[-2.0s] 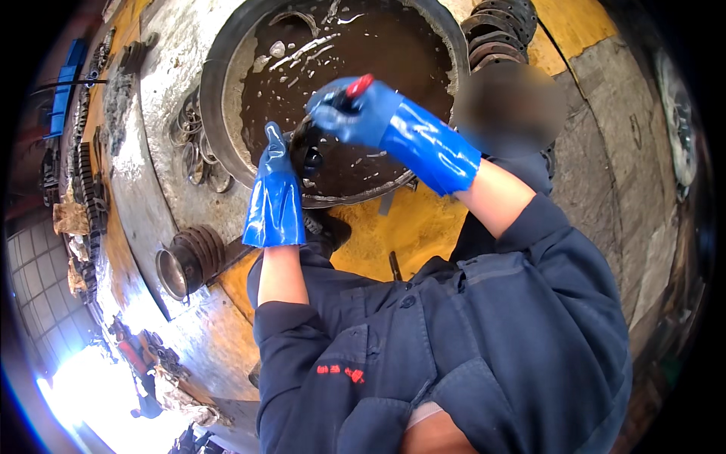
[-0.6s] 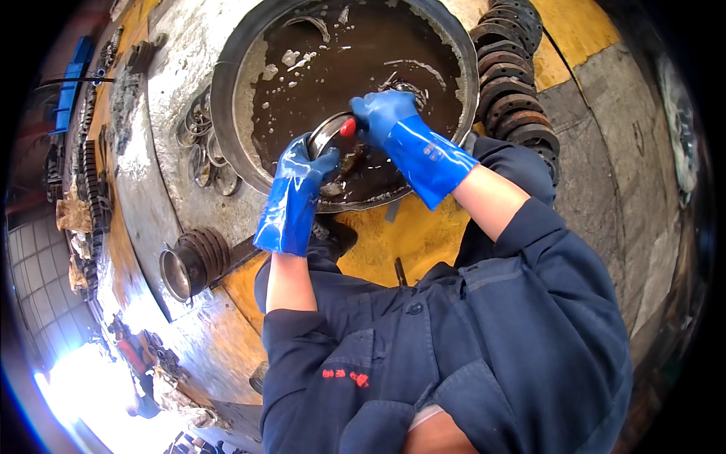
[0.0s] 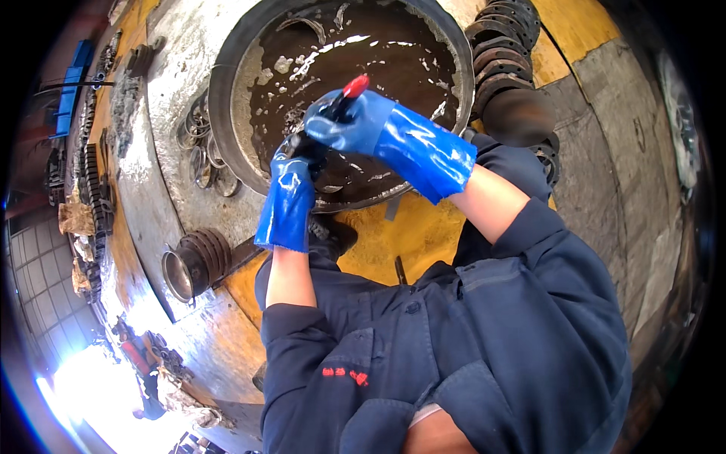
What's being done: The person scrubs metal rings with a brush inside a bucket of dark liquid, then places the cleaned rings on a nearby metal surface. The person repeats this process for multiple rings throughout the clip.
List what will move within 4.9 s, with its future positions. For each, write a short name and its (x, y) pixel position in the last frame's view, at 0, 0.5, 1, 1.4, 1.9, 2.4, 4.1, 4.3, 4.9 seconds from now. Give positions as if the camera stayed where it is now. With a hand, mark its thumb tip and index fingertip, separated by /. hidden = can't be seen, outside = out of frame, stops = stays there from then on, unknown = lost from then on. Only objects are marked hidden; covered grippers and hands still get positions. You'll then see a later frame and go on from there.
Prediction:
paintbrush with red-tipped black handle: (324, 118) (380, 110) (343, 102) (387, 104) (366, 128) (362, 121) (360, 113) (346, 143) (366, 95)
large shiny metal ring: (314, 153) (318, 146) (321, 141) (302, 136) (312, 127) (328, 149) (288, 138) (293, 139) (316, 147)
left hand: (313, 145)/(313, 135) (319, 151)/(311, 142) (326, 153)/(317, 141) (282, 145)/(275, 137) (289, 143)/(283, 132) (326, 152)/(319, 143) (266, 133)/(264, 141) (267, 132)/(266, 140) (297, 138)/(296, 139)
right hand: (312, 120)/(316, 122) (362, 104)/(375, 109) (336, 110)/(338, 109) (378, 90)/(369, 102) (342, 131)/(352, 132) (359, 128)/(357, 114) (348, 113)/(354, 124) (332, 145)/(341, 152) (358, 88)/(361, 96)

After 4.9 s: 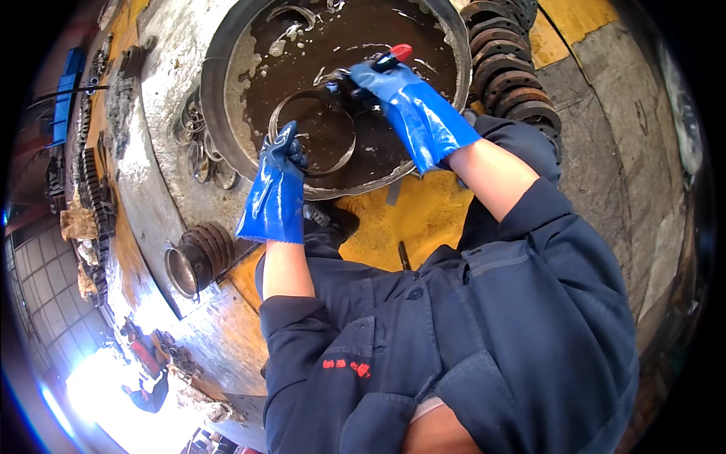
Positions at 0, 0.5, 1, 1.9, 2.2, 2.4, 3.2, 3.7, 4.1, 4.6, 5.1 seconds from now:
paintbrush with red-tipped black handle: (361, 77) (361, 77) (346, 64) (365, 89) (367, 103) (370, 96) (347, 158) (335, 111) (372, 84) (377, 73) (346, 65)
large shiny metal ring: (312, 133) (307, 127) (306, 127) (266, 113) (283, 119) (308, 131) (293, 135) (293, 136) (295, 119) (319, 135) (314, 131)
left hand: (292, 124)/(291, 125) (304, 127)/(292, 123) (306, 135)/(299, 127) (227, 134)/(235, 136) (251, 118)/(259, 124) (266, 112)/(290, 113) (242, 128)/(283, 108) (247, 131)/(260, 112) (245, 131)/(250, 125) (273, 118)/(292, 124) (266, 116)/(293, 126)
right hand: (351, 70)/(355, 78) (354, 66)/(356, 78) (344, 67)/(343, 77) (356, 76)/(354, 85) (357, 101)/(368, 107) (358, 90)/(370, 91) (349, 156)/(341, 149) (337, 94)/(330, 96) (367, 69)/(363, 74) (368, 65)/(369, 74) (339, 55)/(346, 66)

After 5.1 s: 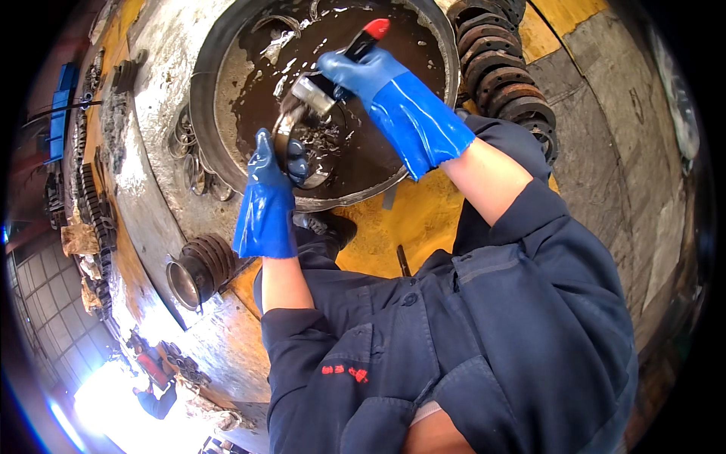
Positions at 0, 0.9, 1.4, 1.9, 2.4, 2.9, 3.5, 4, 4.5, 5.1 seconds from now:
paintbrush with red-tipped black handle: (330, 75) (350, 117) (341, 119) (314, 105) (356, 82) (358, 99) (373, 74) (391, 56) (405, 98) (408, 99)
large shiny metal ring: (304, 143) (290, 116) (326, 148) (298, 141) (283, 130) (267, 116) (297, 116) (279, 126) (275, 128) (283, 131)
left hand: (255, 131)/(283, 139) (227, 138)/(265, 147) (318, 139)/(304, 128) (298, 143)/(291, 131) (270, 135)/(252, 131) (244, 129)/(232, 133) (285, 135)/(280, 136) (264, 141)/(271, 143) (266, 141)/(259, 138) (269, 146)/(268, 143)
right hand: (323, 66)/(331, 76) (326, 117)/(339, 121) (339, 119)/(336, 103) (307, 102)/(305, 101) (347, 66)/(350, 85) (346, 91)/(347, 105) (363, 63)/(357, 75) (371, 62)/(368, 62) (398, 103)/(392, 92) (393, 109)/(396, 105)

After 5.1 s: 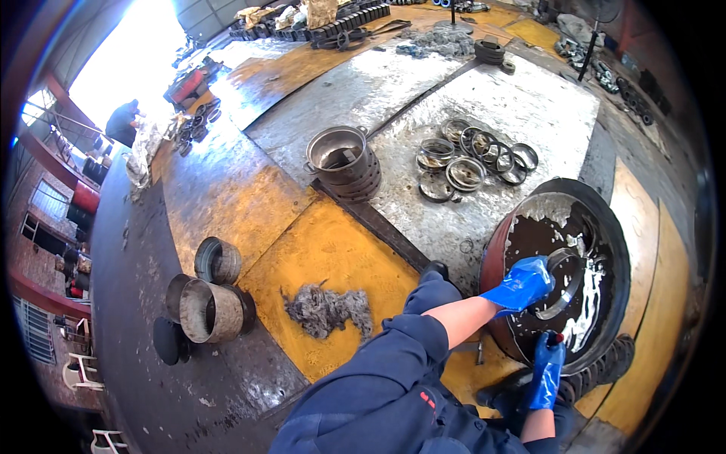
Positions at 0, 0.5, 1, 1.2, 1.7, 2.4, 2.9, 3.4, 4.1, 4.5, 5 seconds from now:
paintbrush with red-tipped black handle: (552, 342) (553, 341) (549, 335) (547, 337) (548, 337) (548, 338) (548, 338) (547, 340) (548, 341) (525, 340) hidden
large shiny metal ring: (558, 285) (554, 287) (539, 272) (526, 260) (528, 256) (536, 248) (535, 245) (525, 292) (485, 149) stops
left hand: (549, 276)/(545, 271) (549, 277)/(544, 273) (545, 280)/(540, 276) (547, 274)/(541, 273) (548, 272)/(542, 270) (551, 262)/(545, 259) (549, 259)/(542, 256) (542, 285)/(538, 279) (572, 277)/(570, 280) (570, 295)/(566, 304) (568, 303)/(563, 312)
right hand: (544, 335)/(545, 334) (544, 334)/(545, 334) (541, 331)/(544, 332) (542, 332)/(545, 333) (541, 333)/(544, 336) (541, 333)/(543, 335) (541, 334)/(544, 335) (539, 334)/(542, 334) (540, 335)/(542, 331) (552, 330)/(554, 319) (561, 366)/(550, 350)

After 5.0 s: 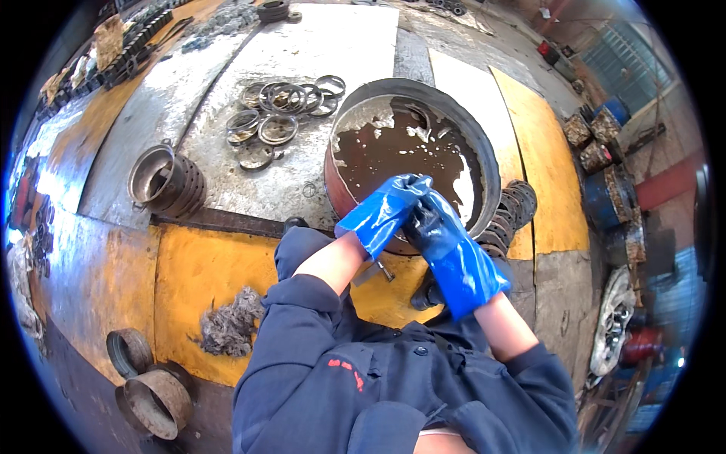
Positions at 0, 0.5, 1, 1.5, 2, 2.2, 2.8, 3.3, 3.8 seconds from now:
left hand: (429, 179)/(429, 190) (403, 159)/(409, 171) (400, 157)/(406, 170) (395, 154)/(403, 167) (392, 153)/(400, 166) (390, 152)/(398, 165) (384, 152)/(393, 166) stops
right hand: (461, 233)/(440, 227) (492, 358)/(485, 358) (491, 329)/(483, 327) (490, 323)/(481, 321) (488, 318)/(480, 315) (487, 316)/(479, 314) (486, 314)/(478, 312) (484, 319)/(477, 316) (484, 345)/(477, 343)

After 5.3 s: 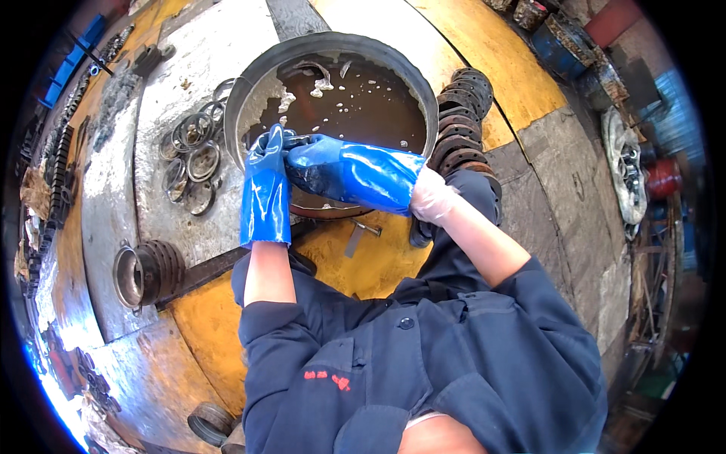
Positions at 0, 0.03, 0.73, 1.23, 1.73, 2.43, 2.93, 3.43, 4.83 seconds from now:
paintbrush with red-tipped black handle: hidden hidden hidden (272, 187) (313, 152) (390, 102) (378, 104) (369, 116) (325, 163)
dark oily metal ring: hidden hidden hidden hidden hidden hidden hidden (281, 155) (319, 164)
left hand: (276, 128)/(288, 133) (276, 128)/(289, 133) (256, 119)/(268, 118) (215, 123)/(228, 121) (247, 118)/(251, 119) (275, 139)/(257, 130) (280, 146)/(271, 134) (278, 141)/(279, 134) (289, 148)/(311, 159)
right hand: (371, 183)/(359, 169) (367, 187)/(357, 169) (323, 135)/(324, 119) (298, 189)/(297, 173) (317, 165)/(319, 162) (378, 105)/(384, 110) (370, 107)/(375, 112) (364, 122)/(367, 124) (326, 175)/(324, 167)

